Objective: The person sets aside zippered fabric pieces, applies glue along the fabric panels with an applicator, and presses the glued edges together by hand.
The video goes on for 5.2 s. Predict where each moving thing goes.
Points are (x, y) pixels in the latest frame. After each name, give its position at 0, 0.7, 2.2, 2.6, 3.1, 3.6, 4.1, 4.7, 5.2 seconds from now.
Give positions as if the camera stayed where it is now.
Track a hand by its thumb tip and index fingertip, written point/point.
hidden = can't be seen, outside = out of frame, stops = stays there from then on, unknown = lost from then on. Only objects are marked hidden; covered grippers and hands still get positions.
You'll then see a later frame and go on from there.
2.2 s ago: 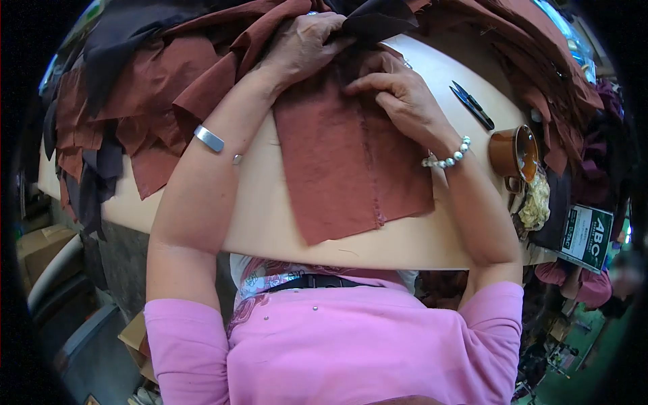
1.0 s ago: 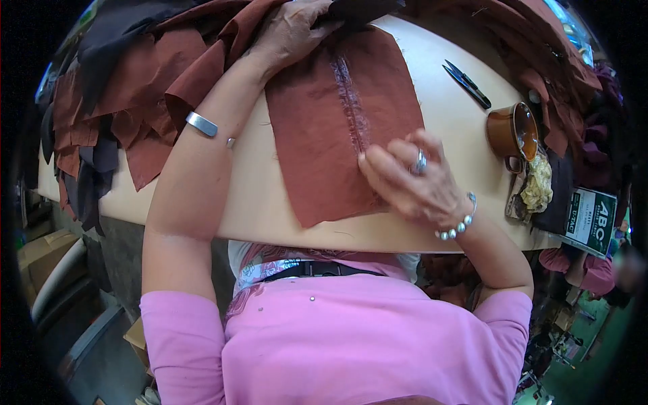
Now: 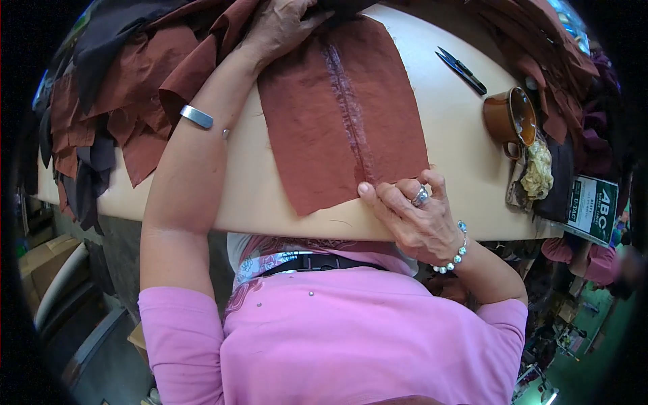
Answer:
rust-brown garment with dark lining: (302, 71) (302, 71) (312, 50) (314, 45) (234, 15) (234, 1) outside (215, 39) outside
cardboard piece with lump of yellowish glue: (534, 172) (534, 172) (562, 165) (533, 116) (531, 119) (534, 117) (530, 114) (538, 111) (538, 111)
left hand: (324, 12)/(324, 6) (323, 12)/(323, 7) (327, 11)/outside (327, 12)/outside (330, 4)/outside (301, 6)/outside (292, 3)/outside (358, 56)/(378, 47) (324, 43)/(346, 37)
right hand: (385, 212)/(369, 185) (379, 125)/(357, 106) (559, 164)/(575, 155) (544, 115)/(563, 97) (554, 114)/(552, 110) (553, 121)/(555, 111) (550, 126)/(556, 108) unknown

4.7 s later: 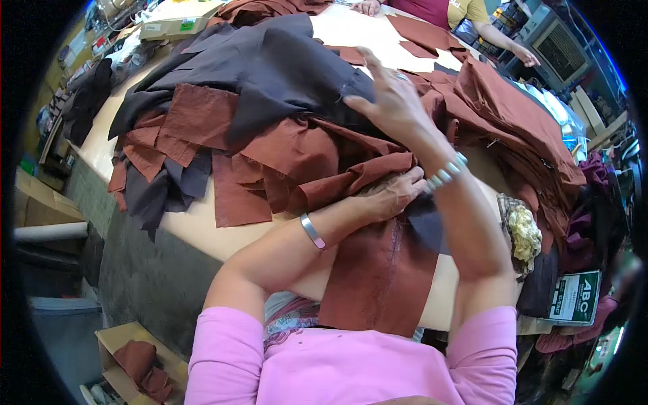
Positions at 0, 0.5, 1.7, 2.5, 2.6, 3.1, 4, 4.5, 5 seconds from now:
rust-brown garment with dark lining: (329, 152) (386, 124) (319, 155) (342, 143) (338, 136) (339, 154) (349, 169) (355, 170) (348, 166)
left hand: (411, 194)/(425, 190) (398, 186)/(411, 185) (373, 138)/(385, 134) (353, 164)/(356, 164) (356, 134)/(368, 134) (350, 150)/(358, 145) (353, 154)/(353, 158) (373, 195)/(366, 178) (389, 198)/(391, 175)
right hand: (355, 101)/(364, 52) (516, 82)/(530, 56) (397, 222)/(412, 181) (403, 114)/(404, 80) (398, 119)/(396, 91) (427, 164)/(434, 138) (424, 169)/(434, 141) (420, 172)/(426, 141) (425, 170)/(440, 143)

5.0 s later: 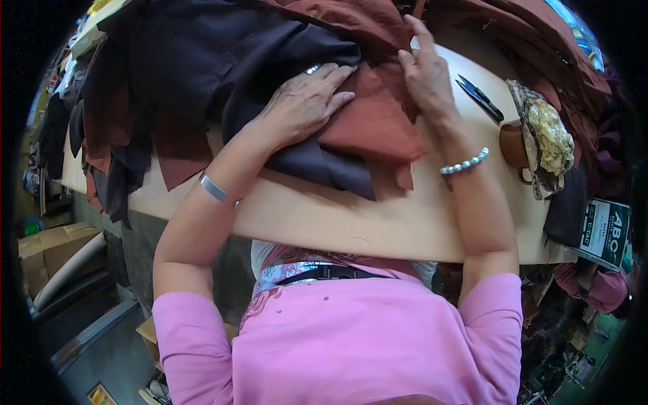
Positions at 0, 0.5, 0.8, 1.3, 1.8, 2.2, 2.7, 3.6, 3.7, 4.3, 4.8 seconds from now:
rust-brown garment with dark lining: (289, 71) (296, 75) (306, 70) (315, 74) (321, 78) (321, 79) (321, 78) (320, 75) (317, 72) (312, 83) (315, 82)
black thread snips: (480, 98) (480, 98) (475, 94) (484, 107) (466, 162) (455, 153) (459, 154) (476, 96) stops
left hand: (350, 96)/(350, 67) (355, 106)/(350, 61) (354, 103)/(356, 64) (354, 106)/(367, 88) stops
right hand: (400, 55)/(411, 19) (427, 100)/(433, 57) (474, 105)/(477, 71) (478, 122)/(475, 96) (451, 173)/(457, 144) (449, 164)/(451, 142) (449, 162)/(450, 141) (438, 96)/(439, 65) (442, 102)/(441, 71) (417, 87)/(426, 48) (425, 102)/(432, 60)

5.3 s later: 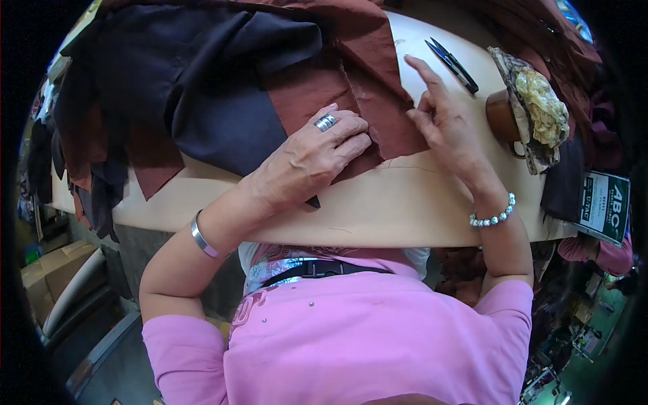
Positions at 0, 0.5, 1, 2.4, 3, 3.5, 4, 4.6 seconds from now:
rust-brown garment with dark lining: (268, 76) (273, 74) (279, 75) (284, 75) (281, 78) stops
right hand: (412, 112)/(412, 59) (443, 88)/(442, 54) (447, 102)/(422, 68) (411, 105)/(421, 57) (418, 115)/(413, 68) (418, 116)/(411, 72) (413, 100)/(409, 55) (412, 98)/(402, 58)

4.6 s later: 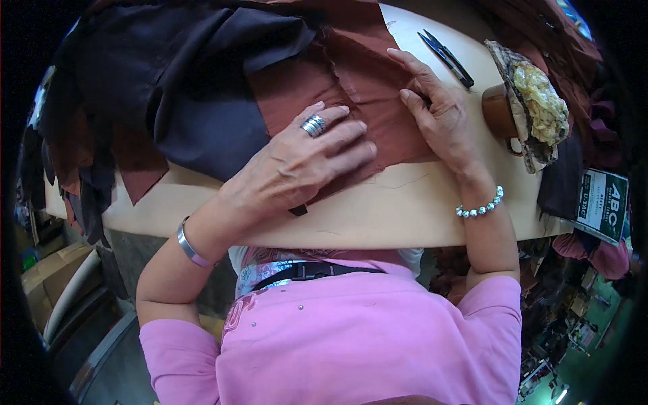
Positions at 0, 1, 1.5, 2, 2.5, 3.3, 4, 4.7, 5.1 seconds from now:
rust-brown garment with dark lining: (261, 78) (264, 77) (263, 82) (263, 81) (263, 81) (263, 76) (270, 88) stops
left hand: (327, 157)/(367, 135) (315, 127)/(353, 101) (328, 139)/(361, 120) (314, 116)/(345, 92) (317, 120)/(362, 97) (313, 115)/(345, 93) (312, 126)/(338, 104) (305, 118)/(338, 92) (308, 118)/(345, 101)
right hand: (404, 93)/(393, 50) (405, 77)/(397, 37) (407, 84)/(398, 44) (401, 67)/(397, 23) (398, 74)/(401, 25) (392, 72)/(407, 20) (384, 72)/(389, 14) (386, 75)/(378, 20) (391, 65)/(383, 18)

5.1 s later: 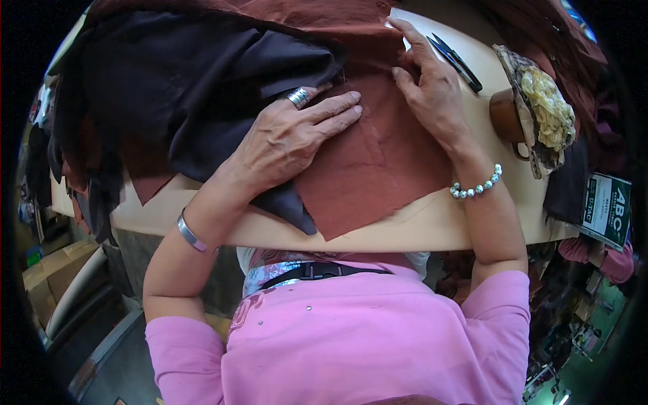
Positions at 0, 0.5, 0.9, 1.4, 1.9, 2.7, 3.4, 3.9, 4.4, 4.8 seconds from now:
rust-brown garment with dark lining: (277, 91) (264, 86) (268, 86) (272, 88) (273, 87) (273, 85) stops
left hand: (319, 123)/(355, 106) (315, 38)/(333, 21) (338, 31)/(334, 26) (325, 115)/(340, 97) (326, 109)/(342, 85) (322, 102)/(338, 73) (320, 45)/(324, 29) (324, 26)/(320, 21) (325, 25)/(322, 21) (313, 23)/(306, 21)
right hand: (400, 70)/(393, 23) (363, 128)/(341, 103) (364, 127)/(340, 98) (395, 61)/(398, 30) (363, 40)/outside (361, 39)/outside (354, 96)/(342, 82) (349, 100)/(339, 88) (345, 95)/(334, 81) (353, 95)/(328, 73)

